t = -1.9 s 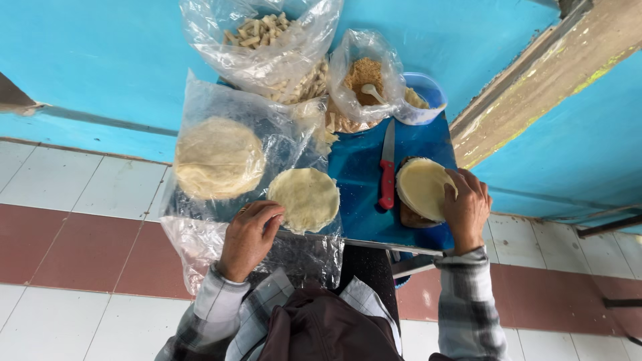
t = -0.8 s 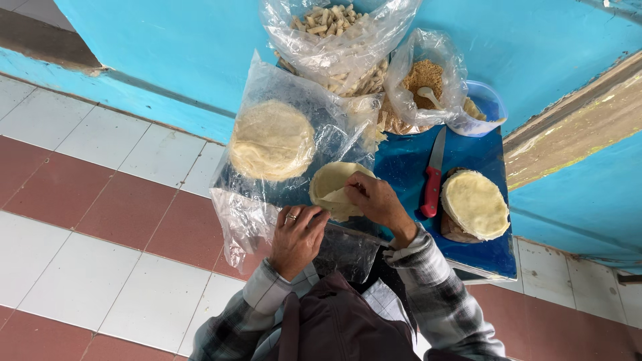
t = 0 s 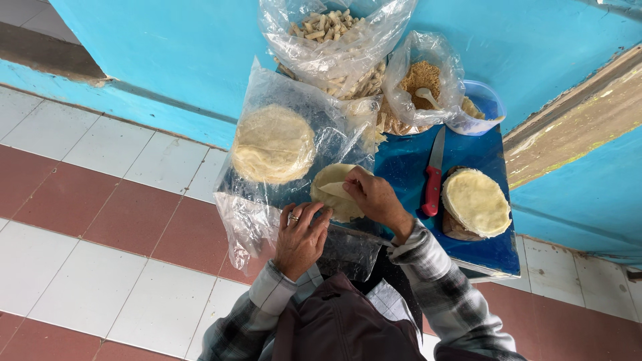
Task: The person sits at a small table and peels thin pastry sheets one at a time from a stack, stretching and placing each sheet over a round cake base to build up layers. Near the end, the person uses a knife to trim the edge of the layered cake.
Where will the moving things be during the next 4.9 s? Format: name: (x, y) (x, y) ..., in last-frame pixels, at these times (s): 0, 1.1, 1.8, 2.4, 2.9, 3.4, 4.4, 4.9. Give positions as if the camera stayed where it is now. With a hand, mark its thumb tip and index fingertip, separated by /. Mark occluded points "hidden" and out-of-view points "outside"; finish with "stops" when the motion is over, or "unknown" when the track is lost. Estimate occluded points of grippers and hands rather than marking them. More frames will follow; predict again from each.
thin round pastry sheet: (337, 188) (385, 157) (473, 210) (524, 179) (485, 196) (480, 203) stops
thin round pastry sheet: (343, 209) (343, 193) (339, 189) (339, 189) (339, 189) (339, 189) (348, 189) (399, 205)
left hand: (325, 225)/(330, 210) (324, 223)/(327, 209) (437, 224)/(440, 175) (521, 174)/(519, 164) (458, 202)/(463, 204) (452, 211)/(453, 213) (331, 221)/(328, 200) (425, 187)/(422, 180)
right hand: (344, 186)/(348, 183) (406, 139)/(414, 139) (498, 186)/(496, 181) (541, 179)/(549, 173) (488, 223)/(488, 215) (488, 239)/(483, 221) (344, 210)/(343, 204) (425, 206)/(425, 185)

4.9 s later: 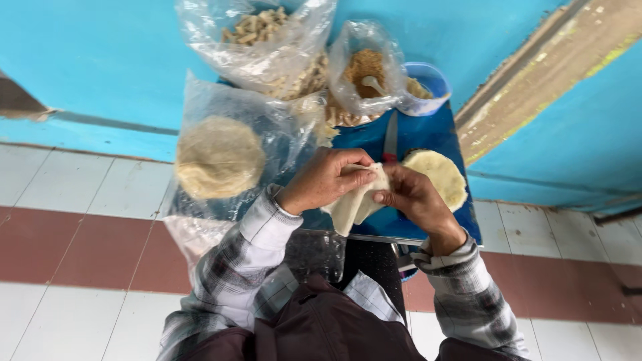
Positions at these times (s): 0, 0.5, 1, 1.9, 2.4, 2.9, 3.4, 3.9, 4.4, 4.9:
thin round pastry sheet: (356, 198) (465, 144) (431, 183) stops
red-handled knife: (390, 153) (390, 153) (390, 153) (395, 151) (373, 156) (443, 195) (462, 196) (445, 190) stops
left hand: (372, 176)/(369, 170) (461, 135)/(461, 130) (419, 191)/(426, 186) (397, 175)/(383, 158) (376, 175)/(363, 164) (423, 224)/(419, 208) (422, 171)/(403, 155) (420, 158)/(404, 151) (418, 154)/(405, 154) (422, 187)/(438, 160)
right hand: (379, 195)/(376, 173) (482, 144)/(486, 136) (454, 200)/(450, 189) (446, 201)/(443, 188) (404, 199)/(402, 184) (431, 210)/(424, 194) (464, 216)/(473, 198) (458, 224)/(450, 188) (467, 228)/(454, 192) (467, 222)/(453, 186)

